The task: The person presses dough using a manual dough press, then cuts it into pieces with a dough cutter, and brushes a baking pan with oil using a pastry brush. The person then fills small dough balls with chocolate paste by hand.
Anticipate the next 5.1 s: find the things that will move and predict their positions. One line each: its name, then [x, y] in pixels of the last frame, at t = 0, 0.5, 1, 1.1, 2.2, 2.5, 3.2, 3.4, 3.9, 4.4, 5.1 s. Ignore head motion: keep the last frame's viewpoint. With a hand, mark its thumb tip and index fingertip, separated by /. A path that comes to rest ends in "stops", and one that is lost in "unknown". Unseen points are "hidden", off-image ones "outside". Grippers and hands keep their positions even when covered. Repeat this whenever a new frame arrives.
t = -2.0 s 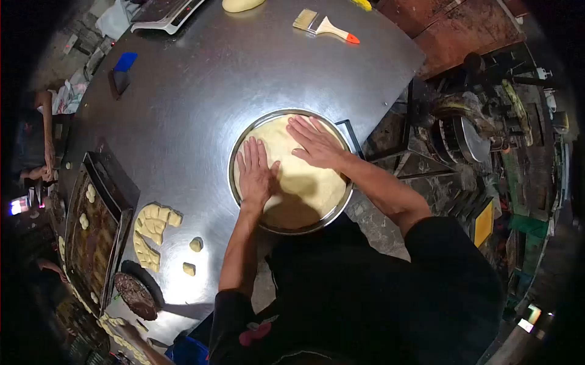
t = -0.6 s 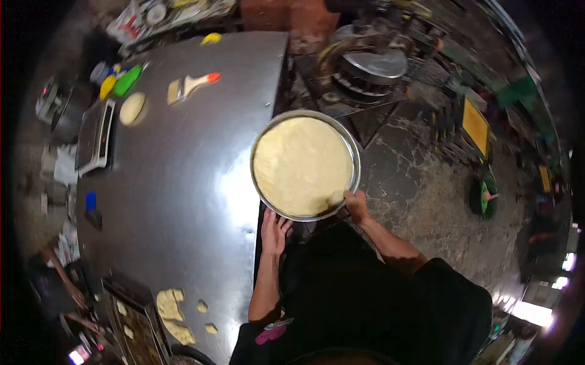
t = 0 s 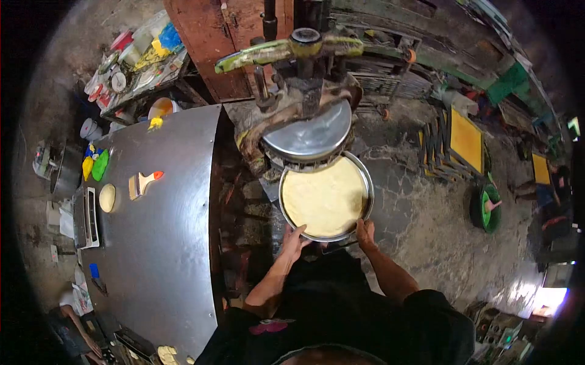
round metal pan with handle: [326, 196] [302, 166] [308, 171] [308, 171] [308, 171] [308, 171] [308, 171] [308, 171] [308, 171] [320, 196] [328, 213]
flat dough round, cut into pieces: [324, 196] hidden hidden hidden hidden hidden hidden hidden hidden hidden [318, 221]
long metal dough press lever: [270, 18] [270, 18] outside outside [358, 166] [338, 140] [333, 141] [343, 139] hidden hidden hidden
left hand: [306, 228]/[302, 221] [309, 179]/[310, 181] [295, 13]/outside [334, 14]/outside [336, 120]/[335, 104] [395, 249]/[394, 247] [384, 251]/[382, 249] [384, 249]/[384, 246] unknown
right hand: [357, 218]/[358, 222] outside unknown

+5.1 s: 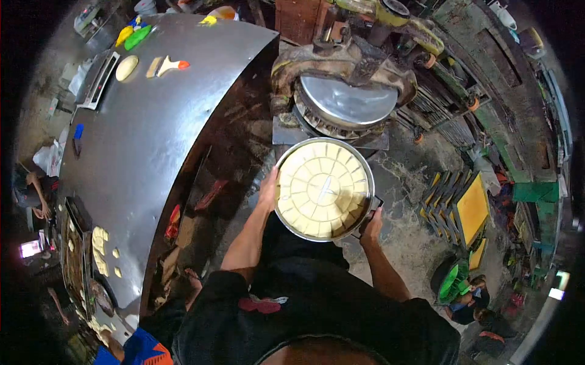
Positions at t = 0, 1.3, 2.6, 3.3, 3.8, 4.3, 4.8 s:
round metal pan with handle: [324, 190] [116, 162] [96, 180] [78, 157] [78, 147] [78, 143] [76, 140]
flat dough round, cut into pieces: [323, 190] hidden [93, 225] [71, 181] [73, 174] [82, 162] [86, 160]
left hand: [275, 166]/[286, 171] [68, 203]/[65, 199] [92, 339]/[91, 340] [65, 178]/[67, 173] [77, 172]/[78, 167] [84, 163]/[81, 164] [82, 158]/[82, 153]
right hand: [382, 207]/[368, 210] [57, 224]/[56, 214] [59, 226]/[59, 217] [41, 201]/[43, 190] [45, 198]/[47, 191] [48, 193]/[49, 185] [48, 194]/[50, 184]

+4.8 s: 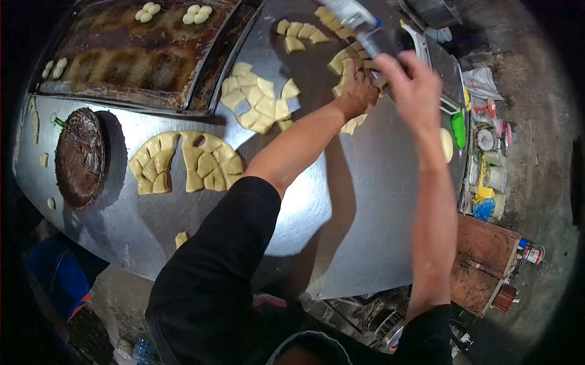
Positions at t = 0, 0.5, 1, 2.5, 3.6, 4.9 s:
round metal pan with handle: [358, 26] [356, 58] [412, 65] [357, 249] [359, 250] [355, 264]
flat dough round, cut into pieces: [343, 66] [337, 96] [345, 62] [343, 67] stops
wooden pastry brush with orange tip: [433, 219] [433, 219] [433, 219] [431, 215] [358, 274] [343, 236]
left hand: [371, 99]/[372, 89] [347, 63]/[349, 45] [354, 97]/[354, 81] [312, 239]/[313, 222] [310, 234]/[307, 220] [312, 232]/[315, 221]
right hand: [378, 61]/[388, 64] [360, 100]/[375, 99] [409, 102]/[410, 112] [432, 240]/[437, 236] [364, 288]/[363, 287] [351, 261]/[348, 254]

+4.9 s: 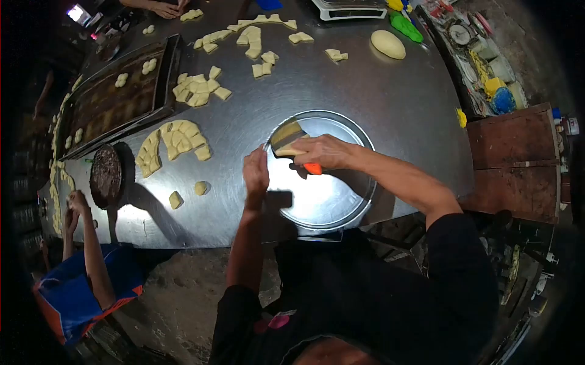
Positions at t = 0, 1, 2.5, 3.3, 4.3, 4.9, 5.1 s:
round metal pan with handle: [320, 170] [323, 162] [287, 165] [265, 160] stops
wooden pastry brush with orange tip: [294, 146] [417, 110] [433, 133] stops
large smooth dough ball: [388, 44] [388, 44] [405, 118] [393, 185] [390, 177] [396, 166] [385, 169]
left hand: [263, 153]/[263, 144] [265, 148]/[264, 141] [236, 142]/[231, 133] [410, 176]/[406, 151] [382, 175]/[380, 166] [382, 187]/[392, 179] [393, 201]/[395, 186]
right hand: [304, 162]/[298, 157] [418, 124]/[420, 120] [410, 101]/[408, 93] [400, 178]/[403, 169] [408, 190]/[407, 186] [418, 189]/[417, 183] [390, 167]/[390, 149]

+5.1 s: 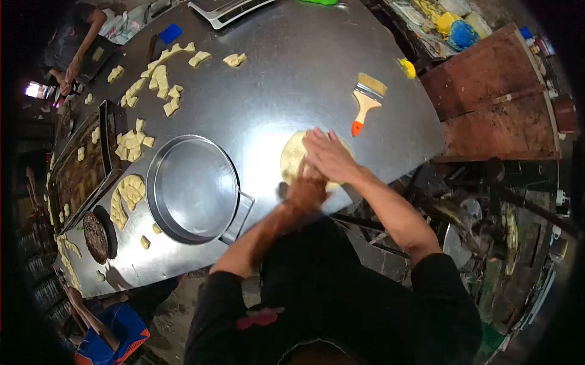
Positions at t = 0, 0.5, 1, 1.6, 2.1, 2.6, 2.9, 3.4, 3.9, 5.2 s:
round metal pan with handle: [193, 189] [193, 189] [193, 189] [193, 189] [193, 189] [193, 189] [193, 189] [193, 189] [193, 189] [204, 209]
large smooth dough ball: [311, 161] [312, 158] [313, 162] [314, 156] [317, 159] [318, 165] [301, 172] [179, 194] [193, 219] [199, 208]
left hand: [328, 194]/[327, 176] [332, 220]/[334, 192] [311, 212]/[309, 187] [305, 147]/[299, 116] [318, 213]/[321, 188] [301, 139]/[294, 129] [281, 162]/[278, 156] [178, 225]/[180, 212] [172, 204]/[167, 197] [202, 208]/[185, 189]
right hand: [308, 160]/[305, 139] [278, 145]/[282, 119] [323, 174]/[323, 151] [315, 134]/[310, 115] [339, 193]/[333, 175] [334, 150]/[335, 137] [318, 149]/[321, 141] [214, 203]/[205, 202] [190, 202]/[193, 190] [188, 182]/[195, 162]

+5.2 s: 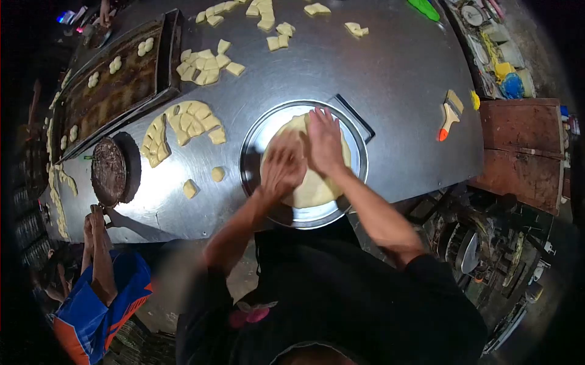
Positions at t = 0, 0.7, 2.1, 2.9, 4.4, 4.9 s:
round metal pan with handle: [304, 164] [333, 164] [352, 165] [360, 170] [370, 153] [370, 153]
large smooth dough ball: [306, 162] [330, 159] [348, 165] [353, 169] [357, 158] [354, 152]
left hand: [304, 163]/[299, 136] [306, 172]/[300, 146] [336, 172]/[328, 148] [342, 151]/[346, 126] [355, 146]/[359, 123] [352, 144]/[346, 116]
right hand: [306, 130]/[313, 111] [347, 128]/[352, 113] [354, 136]/[351, 123] [367, 140]/[371, 122] [371, 143]/[381, 126] [348, 124]/[348, 106]

